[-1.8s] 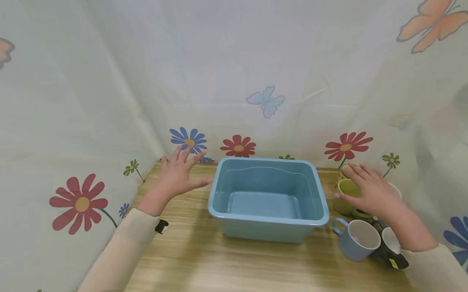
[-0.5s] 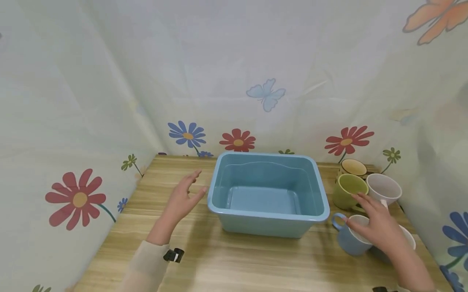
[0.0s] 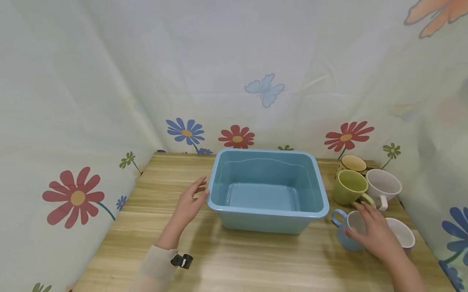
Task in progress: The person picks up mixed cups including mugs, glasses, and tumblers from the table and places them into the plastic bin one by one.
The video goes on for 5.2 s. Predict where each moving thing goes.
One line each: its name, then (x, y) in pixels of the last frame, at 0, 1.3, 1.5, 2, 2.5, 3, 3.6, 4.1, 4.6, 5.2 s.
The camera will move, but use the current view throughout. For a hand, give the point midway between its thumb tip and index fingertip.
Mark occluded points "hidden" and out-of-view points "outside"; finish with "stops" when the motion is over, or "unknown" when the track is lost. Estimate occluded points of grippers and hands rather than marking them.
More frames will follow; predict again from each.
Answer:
light blue mug: (353, 231) (353, 230) (353, 230) (353, 230) (359, 222) (364, 216) (371, 203) (378, 195) (375, 183) (361, 169)
right hand: (341, 215) (349, 221) (349, 221) (348, 219) (354, 212) (358, 205) (366, 192) (372, 184) (369, 172) (356, 157)

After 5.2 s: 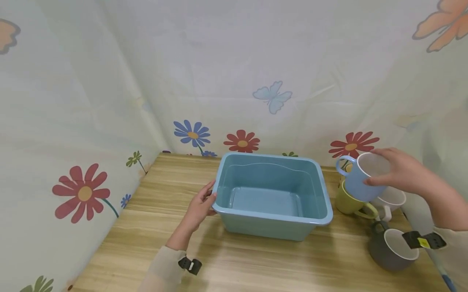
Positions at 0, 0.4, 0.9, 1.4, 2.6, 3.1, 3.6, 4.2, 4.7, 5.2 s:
light blue mug: (367, 177) (356, 168) (340, 164) (324, 163) (285, 169) (274, 172) (265, 176) (255, 181) (251, 184) (249, 187)
right hand: (361, 165) (348, 158) (334, 154) (315, 154) (275, 162) (265, 165) (255, 168) (247, 174) (243, 177) (240, 180)

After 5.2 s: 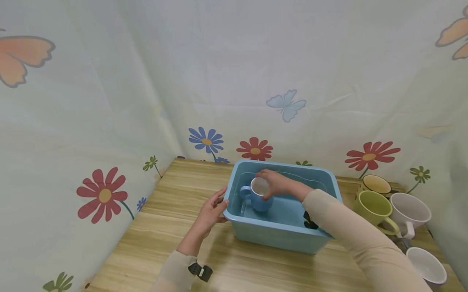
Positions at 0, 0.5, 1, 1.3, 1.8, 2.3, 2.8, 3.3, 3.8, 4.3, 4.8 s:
right hand: (252, 186) (251, 188) (251, 189) (251, 190) (252, 191) (251, 192) (260, 181) (270, 171) (286, 171) (311, 181) (340, 195)

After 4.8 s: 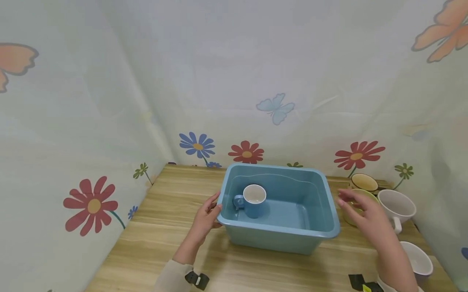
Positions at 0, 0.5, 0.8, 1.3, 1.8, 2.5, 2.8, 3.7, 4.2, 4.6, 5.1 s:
dark gray mug: (414, 263) (414, 263) (414, 263) (414, 263) (414, 263) (404, 263) (403, 261) (403, 260) (402, 260) (401, 258) (391, 237)
right hand: (331, 195) (357, 212) (367, 223) (375, 229) (395, 236) (403, 245) (401, 250) (396, 255) (396, 253) (398, 252) (396, 233)

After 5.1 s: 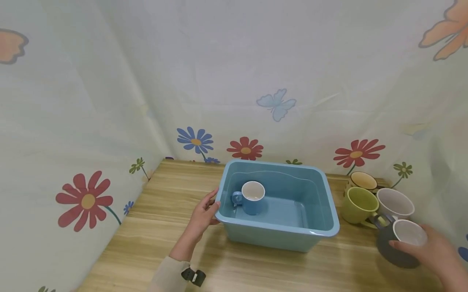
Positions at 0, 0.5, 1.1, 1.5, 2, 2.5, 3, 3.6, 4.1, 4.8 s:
dark gray mug: (401, 243) (402, 224) (383, 196) (367, 184) (345, 172) (321, 168) (308, 169) (297, 173) (291, 182) (290, 186)
right hand: (395, 232) (396, 213) (376, 184) (363, 173) (339, 164) (315, 159) (300, 160) (288, 165) (281, 174) (280, 179)

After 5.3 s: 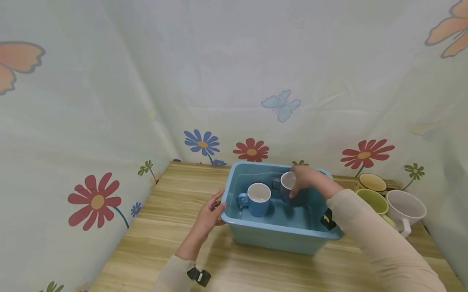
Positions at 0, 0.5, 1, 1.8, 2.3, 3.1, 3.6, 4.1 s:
dark gray mug: (293, 189) (290, 194) (287, 197) (284, 202) stops
right hand: (284, 182) (282, 189) (279, 192) (277, 196) (278, 196) (276, 193) (279, 185) (278, 175)

